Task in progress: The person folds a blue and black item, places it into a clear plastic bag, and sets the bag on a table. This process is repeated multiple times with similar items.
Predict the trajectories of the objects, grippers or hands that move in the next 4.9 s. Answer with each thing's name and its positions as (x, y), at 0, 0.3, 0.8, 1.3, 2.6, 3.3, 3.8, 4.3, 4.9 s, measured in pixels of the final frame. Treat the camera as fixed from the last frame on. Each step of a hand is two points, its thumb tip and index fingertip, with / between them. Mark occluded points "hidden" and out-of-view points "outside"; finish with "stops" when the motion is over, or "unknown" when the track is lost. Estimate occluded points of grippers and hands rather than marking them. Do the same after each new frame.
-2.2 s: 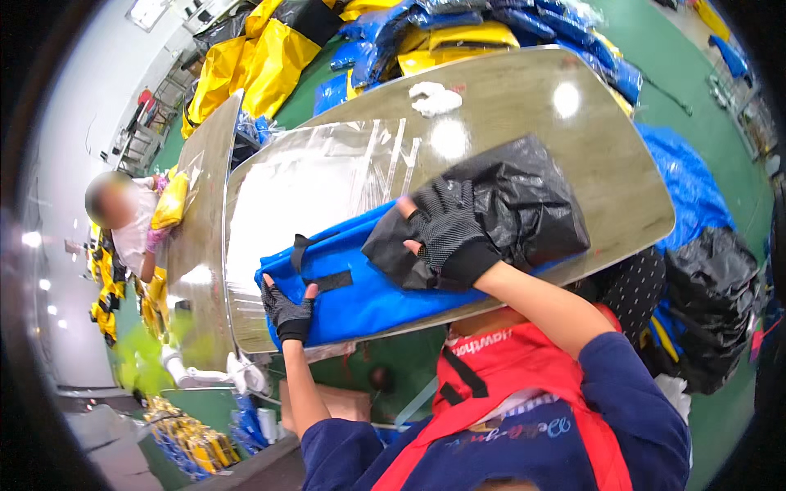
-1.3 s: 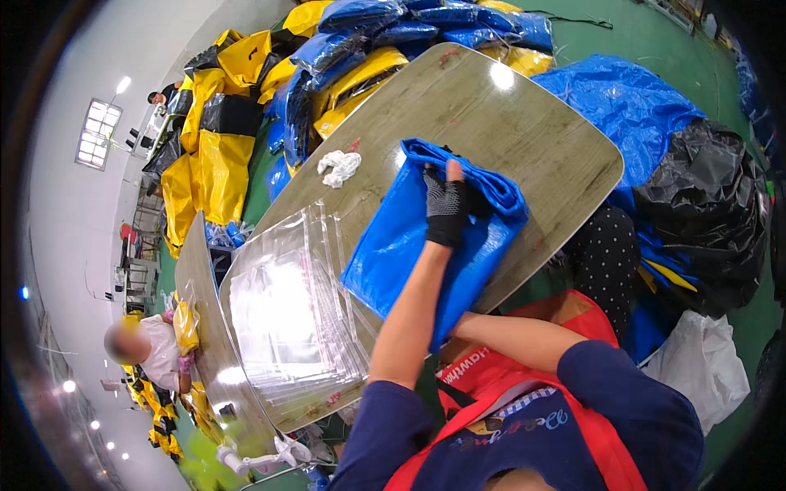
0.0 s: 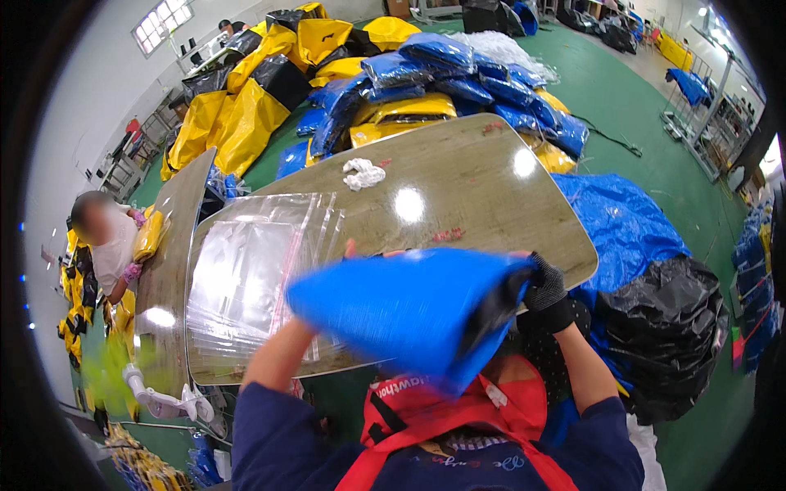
blue and black tarp bag: (411, 307) (456, 245) (474, 246) (496, 255) (398, 360) (397, 353) (389, 354) (427, 354) (419, 352)
clear plastic bag: hidden hidden (275, 254) (303, 267) (339, 250) (375, 244) (378, 265) (414, 268) (416, 284)
left hand: (382, 251)/(412, 261) (416, 281)/(407, 278) (353, 202)/(345, 186) (380, 299)/(379, 278) (372, 316)/(365, 281) (364, 323)/(348, 293) (331, 329)/(340, 321) (368, 365)/(378, 358) (360, 370)/(377, 349)
right hand: (508, 283)/(509, 259) (505, 277)/(501, 258) (524, 282)/(521, 273) (548, 296)/(543, 281) (415, 254)/(426, 261) (438, 321)/(444, 319) (426, 351)/(429, 317) (472, 312)/(461, 308) (464, 399)/(453, 365)

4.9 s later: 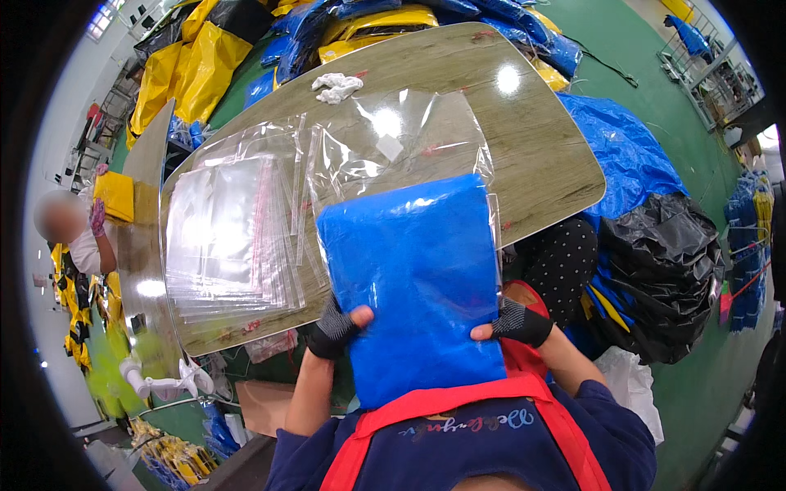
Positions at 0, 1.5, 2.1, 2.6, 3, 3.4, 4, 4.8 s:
blue and black tarp bag: (415, 288) (436, 287) (425, 271) (453, 221) (495, 113) (478, 81) (475, 67) (516, 172)
clear plastic bag: (405, 209) (426, 247) (424, 243) (440, 211) (484, 79) (467, 47) (465, 33) (508, 193)
left hand: (351, 318)/(367, 287) (389, 300)/(381, 271) (401, 362)/(387, 313) (449, 284)/(440, 213) (473, 217)/(433, 157) (493, 278)/(490, 208) (468, 198)/(452, 163) (357, 206)/(297, 118)
right hand: (473, 343)/(455, 300) (488, 259)/(478, 231) (487, 368)/(497, 304) (509, 261)/(538, 214) (580, 196)/(587, 175) (611, 177)/(583, 153) (590, 174)/(568, 151) (681, 173)/(658, 118)

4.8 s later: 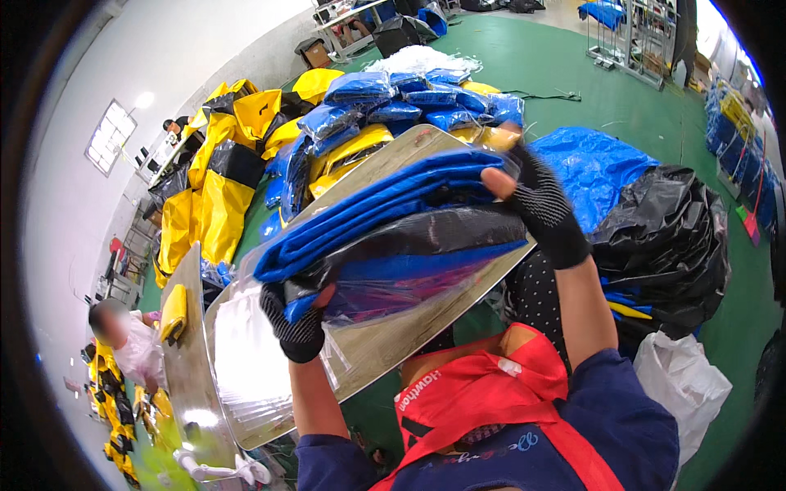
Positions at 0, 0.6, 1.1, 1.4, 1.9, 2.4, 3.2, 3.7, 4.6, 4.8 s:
blue and black tarp bag: (393, 233) (366, 282) (432, 328) (437, 336) (436, 335) (437, 329) (423, 310) (397, 286) (435, 316) (460, 311)
clear plastic bag: (393, 245) (361, 272) (428, 321) (433, 330) (433, 326) (434, 322) (422, 307) (397, 284) (435, 313) (461, 309)
left hand: (330, 278)/(294, 242) (199, 283)/(219, 265) (345, 264)/(337, 257) (417, 289)/(406, 266) (357, 277)/(356, 282) (358, 279)/(357, 275) (326, 261)/(338, 259) (294, 299)/(309, 291) (415, 283)/(385, 279) (431, 301)/(402, 284)
right hand: (481, 175)/(476, 149) (473, 123)/(441, 124) (432, 207)/(436, 219) (419, 282)/(421, 254) (386, 259)/(390, 257) (366, 242)/(367, 232) (434, 206)/(430, 216) (454, 194)/(443, 206) (493, 220)/(490, 228) (454, 261)/(453, 237)

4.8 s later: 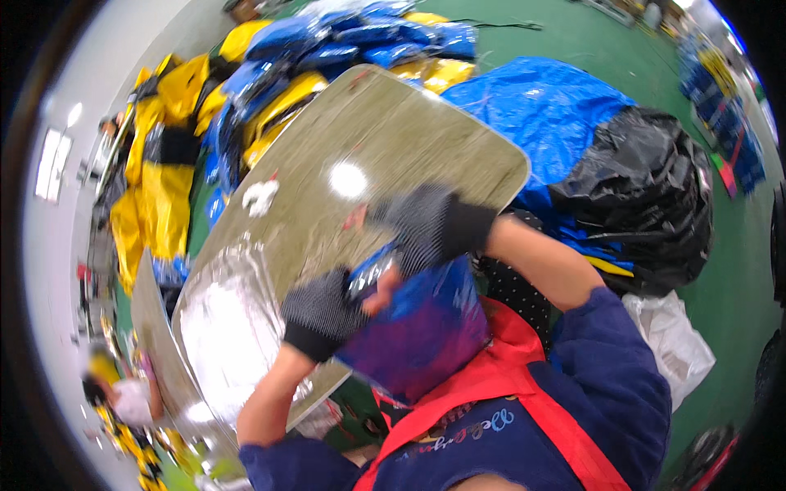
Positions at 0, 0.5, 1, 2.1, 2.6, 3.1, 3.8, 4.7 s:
blue and black tarp bag: (418, 319) (204, 162) hidden hidden hidden hidden hidden hidden
clear plastic bag: (418, 317) (204, 162) hidden hidden hidden hidden hidden hidden
blue and black tarp bag: (596, 147) (596, 147) (561, 123) (342, 257) (341, 231) (356, 214) (320, 207) (338, 278)
left hand: (380, 313)/(343, 290) (105, 190)/(119, 180) (341, 209)/(348, 197) (233, 412)/(215, 404) (355, 215)/(336, 186) (373, 218)/(350, 188) (372, 222)/(354, 197) (341, 278)/(321, 255)
right hand: (399, 264)/(393, 227) (498, 178)/(501, 169) (548, 28)/(548, 33) (461, 155)/(465, 133) (475, 132)/(486, 95) (501, 51)/(511, 52) (362, 68)/(338, 43) (443, 242)/(419, 229)

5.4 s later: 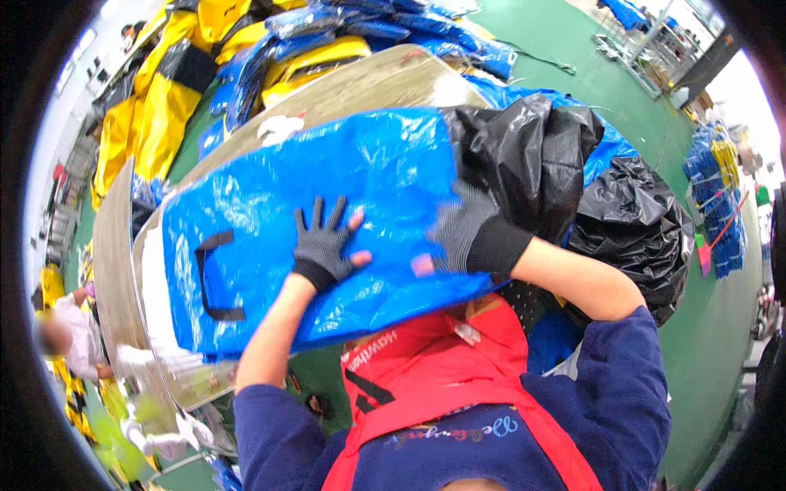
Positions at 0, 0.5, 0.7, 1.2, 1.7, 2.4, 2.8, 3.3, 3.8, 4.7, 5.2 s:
blue and black tarp bag: (381, 221) (400, 225) (398, 232) (406, 225) (382, 227) (373, 201) (380, 189) (374, 222) (342, 240) (323, 270) (359, 256)
left hand: (364, 257)/(361, 214) (377, 252)/(367, 213) (368, 255)/(361, 216) (344, 273)/(335, 242) (303, 165)/(296, 134) (464, 143)/(474, 101) (495, 127)/(498, 103) (422, 182)/(436, 147) (311, 299)/(318, 277) (198, 356)/(191, 355) (201, 355)/(193, 364)
right hand: (436, 265)/(447, 226) (527, 164)/(536, 147) (500, 284)/(508, 233) (512, 277)/(515, 268) (547, 218)/(545, 204) (486, 232)/(476, 221) (472, 241)/(461, 228) (496, 240)/(472, 227) (446, 163)/(426, 138) (469, 178)/(464, 165) (445, 167)/(459, 157)

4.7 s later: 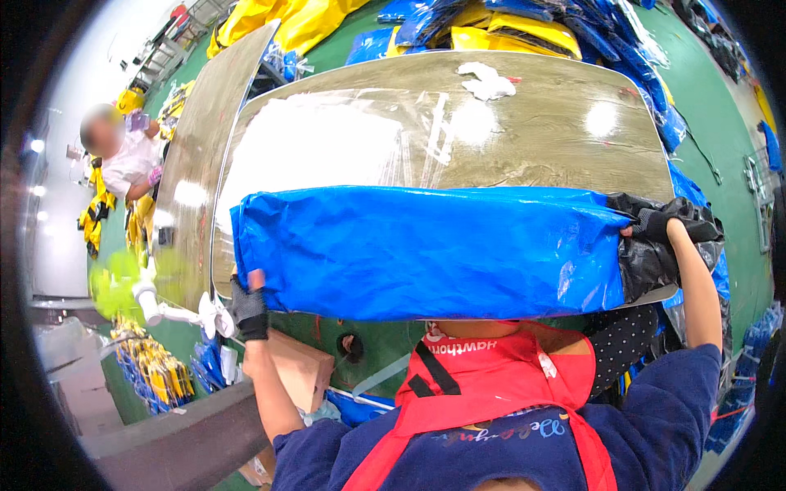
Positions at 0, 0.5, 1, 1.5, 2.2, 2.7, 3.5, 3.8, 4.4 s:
blue and black tarp bag: (461, 252) (496, 253) (534, 239) (529, 235) (458, 238) (420, 254) (388, 248) (389, 246) (501, 225)
left hand: (261, 268)/(250, 260) (262, 266)/(247, 269) (506, 257)/(506, 212) (610, 251)/(614, 205) (569, 265)/(569, 225) (485, 264)/(472, 208) (252, 247)/(213, 251) (240, 272)/(257, 268) (567, 216)/(549, 162)
right hand: (622, 236)/(619, 217) (608, 213)/(616, 206) (670, 259)/(682, 212) (640, 219)/(656, 209) (521, 252)/(530, 226) (495, 308)/(487, 255) (393, 291)/(415, 227) (395, 246)/(394, 208) (414, 272)/(412, 244)

